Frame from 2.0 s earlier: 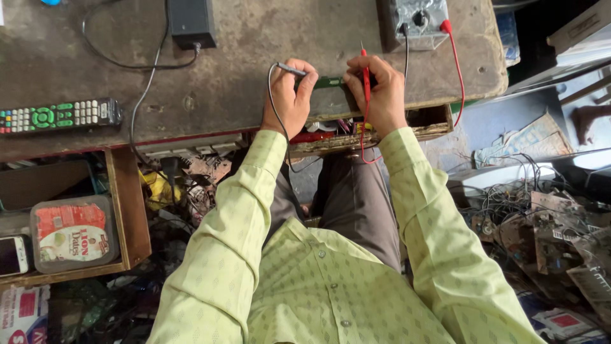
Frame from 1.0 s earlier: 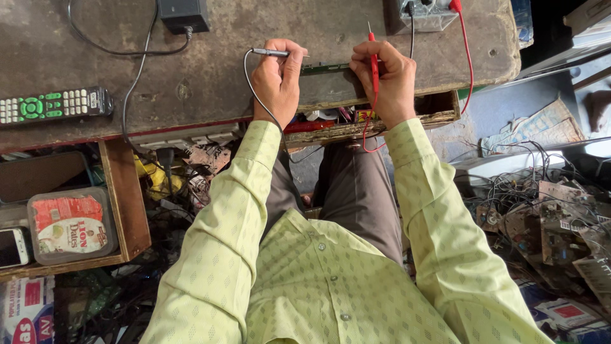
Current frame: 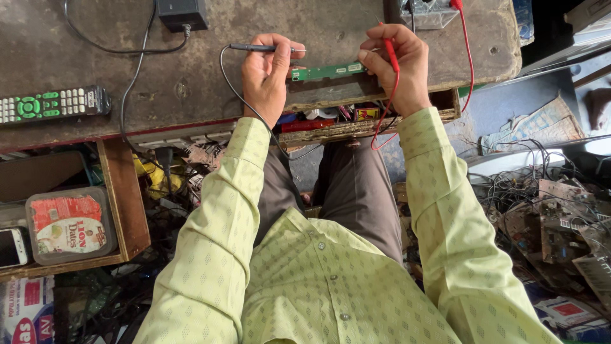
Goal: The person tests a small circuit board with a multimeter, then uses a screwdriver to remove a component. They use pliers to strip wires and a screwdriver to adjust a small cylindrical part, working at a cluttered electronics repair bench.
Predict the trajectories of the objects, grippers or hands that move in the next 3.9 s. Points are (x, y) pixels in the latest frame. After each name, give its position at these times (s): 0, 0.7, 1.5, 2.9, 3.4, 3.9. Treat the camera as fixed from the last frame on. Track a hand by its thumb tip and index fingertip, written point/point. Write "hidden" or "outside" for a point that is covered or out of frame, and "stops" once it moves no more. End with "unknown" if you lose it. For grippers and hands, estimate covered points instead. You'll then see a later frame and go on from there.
narrow green circuit board: (327, 72) (310, 87) (286, 115) (308, 105) stops
black test probe: (260, 48) (242, 76) (212, 118) (420, 208) hidden hidden
red test probe: (390, 53) (354, 82) (298, 131) (445, 224) hidden hidden
left hand: (295, 15)/(298, 19) (277, 46)/(283, 49) (241, 101)/(245, 99) (337, 187)/(333, 176) (255, 73)/(246, 83) (252, 75)/(244, 84)
right hand: (344, 32)/(351, 8) (316, 74)/(319, 50) (267, 125)/(266, 112) (420, 205)/(415, 199) (445, 33)/(441, 29) (355, 82)/(353, 78)

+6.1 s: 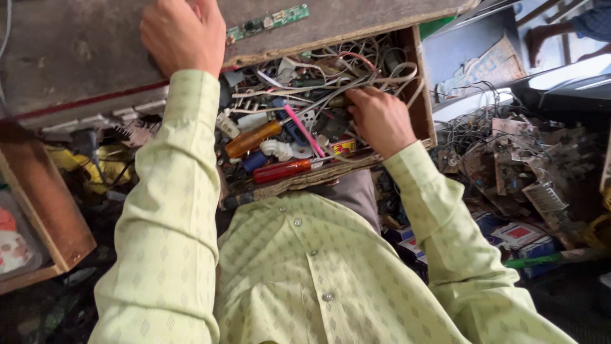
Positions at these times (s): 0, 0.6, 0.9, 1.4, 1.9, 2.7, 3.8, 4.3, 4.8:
narrow green circuit board: (266, 23) (266, 23) (278, 24) (277, 17) (282, 17) (280, 21) (287, 19) stops
slim yellow screwdriver: hidden (394, 66) (363, 78) (308, 90) (304, 42) (298, 35) (291, 22) (292, 22) (298, 9)
left hand: outside/(192, 4) (253, 25)/(244, 1) (261, 26)/(252, 17) (266, 17)/(256, 9) (274, 17)/(259, 9) (275, 29)/(258, 6) (273, 25)/(257, 16) stops
right hand: (352, 107)/(347, 94) (401, 71)/(430, 26) (369, 107)/(371, 85) (315, 105)/(308, 88) (310, 61)/(310, 42) (312, 41)/(304, 35) (304, 17)/(300, 17) (303, 20)/(299, 15) (312, 6)/(309, 1)

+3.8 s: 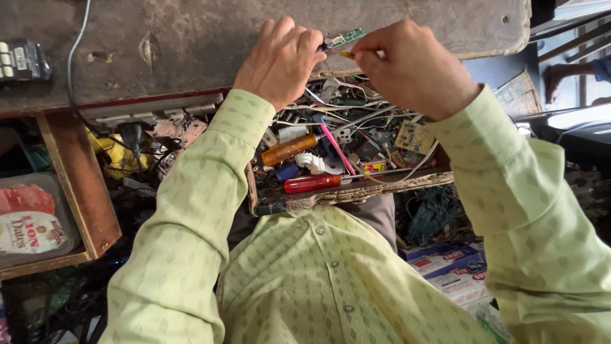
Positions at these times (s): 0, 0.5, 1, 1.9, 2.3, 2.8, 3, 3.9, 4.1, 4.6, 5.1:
narrow green circuit board: (331, 42) (330, 42) (330, 39) (330, 34) stops
slim yellow screwdriver: (349, 54) (349, 54) (355, 41) (352, 56) (354, 48) (353, 43) (352, 44) (345, 54) (342, 58) (346, 62) (346, 47)
right hand: (364, 52)/(357, 49) (361, 54)/(356, 48) (371, 42)/(366, 35) (366, 63)/(354, 57) (368, 56)/(358, 49) (368, 49)/(361, 42) (368, 47)/(360, 41) (357, 61)/(352, 51) (350, 70)/(347, 53) (356, 75)/(353, 59) (358, 49)/(352, 48)

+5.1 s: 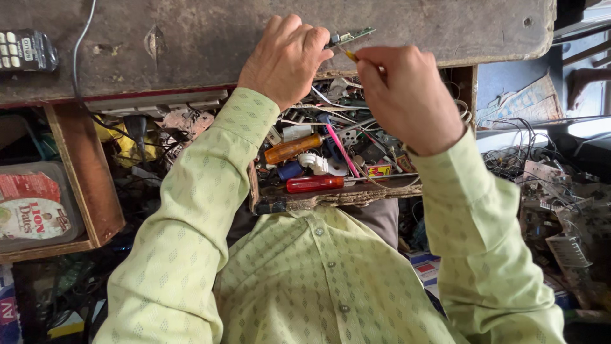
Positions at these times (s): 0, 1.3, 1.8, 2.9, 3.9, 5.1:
narrow green circuit board: (341, 38) (337, 37) (341, 31) (340, 32) (358, 46) (350, 109)
slim yellow screwdriver: (353, 57) (358, 28) (350, 52) (349, 48) (421, 94) (399, 127)
left hand: (332, 53)/(321, 43) (340, 44)/(322, 44) (342, 42)/(329, 37) (343, 39)/(327, 33) (345, 53)/(342, 35) (328, 117)/(333, 118)
right hand: (366, 60)/(360, 58) (366, 25)/(366, 28) (358, 71)/(354, 38) (355, 58)/(346, 51) (394, 92)/(393, 75) (381, 128)/(375, 116)

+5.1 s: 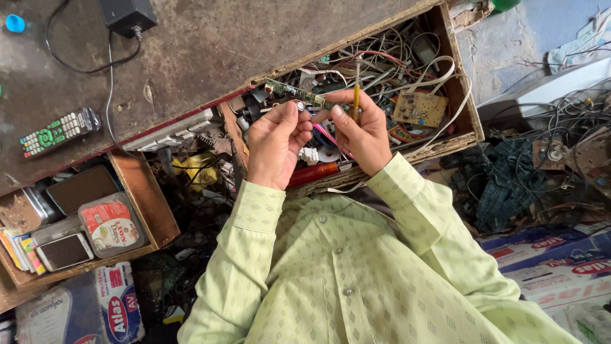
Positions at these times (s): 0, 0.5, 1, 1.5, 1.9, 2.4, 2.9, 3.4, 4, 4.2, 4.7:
slim yellow screwdriver: (356, 96) (359, 91) (359, 90) (360, 88) (358, 89) (360, 89) (347, 99) (338, 108) (332, 109) (331, 110) (332, 104)
left hand: (290, 106)/(299, 106) (295, 110)/(303, 104) (302, 115)/(306, 107) (301, 113)/(308, 108) (302, 116)/(307, 109) (301, 118)/(308, 107) (296, 113)/(304, 111) (296, 109)/(307, 129) (302, 111)/(309, 131) (298, 109)/(307, 132) (306, 103)/(307, 125)
right hand: (334, 103)/(327, 92) (338, 97)/(329, 87) (338, 95)/(331, 88) (338, 95)/(329, 87) (337, 96)/(328, 87) (340, 96)/(329, 86) (324, 111)/(319, 105) (313, 127)/(310, 117) (312, 124)/(308, 112) (311, 125)/(308, 113) (313, 113)/(307, 105)

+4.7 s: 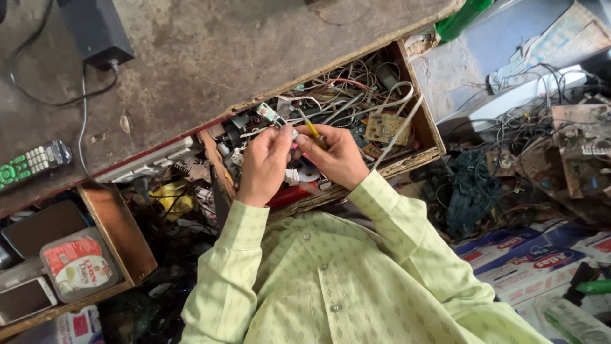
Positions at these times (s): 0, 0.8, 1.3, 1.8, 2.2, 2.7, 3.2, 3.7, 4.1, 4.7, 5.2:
narrow green circuit board: (276, 119) (260, 113) (282, 60) (269, 72) stops
slim yellow screwdriver: (312, 128) (290, 114) (296, 48) (312, 121) (314, 128) (312, 132) (306, 130) (311, 131) stops
small cylindrical component: hidden hidden hidden (260, 145) (267, 145) (272, 148) (271, 149) (272, 151) (275, 153) (276, 155) (270, 156)
left hand: (288, 128)/(290, 149) (272, 124)/(276, 141) (279, 155)/(276, 138) (265, 154)/(263, 133) (265, 153)/(268, 132) (272, 155)/(268, 138) (270, 154)/(274, 140) (268, 156)/(276, 142) (271, 161)/(277, 146) (273, 163)/(276, 147) (268, 162)/(272, 147)
right hand: (295, 137)/(288, 130) (292, 115)/(298, 110) (296, 62)/(307, 57) (288, 145)/(286, 136) (288, 152)/(285, 143) (286, 147)/(286, 143) (283, 146)/(282, 146) (283, 153)/(282, 145) (287, 149)/(284, 143) (287, 151)/(287, 151) (294, 150)/(288, 151)

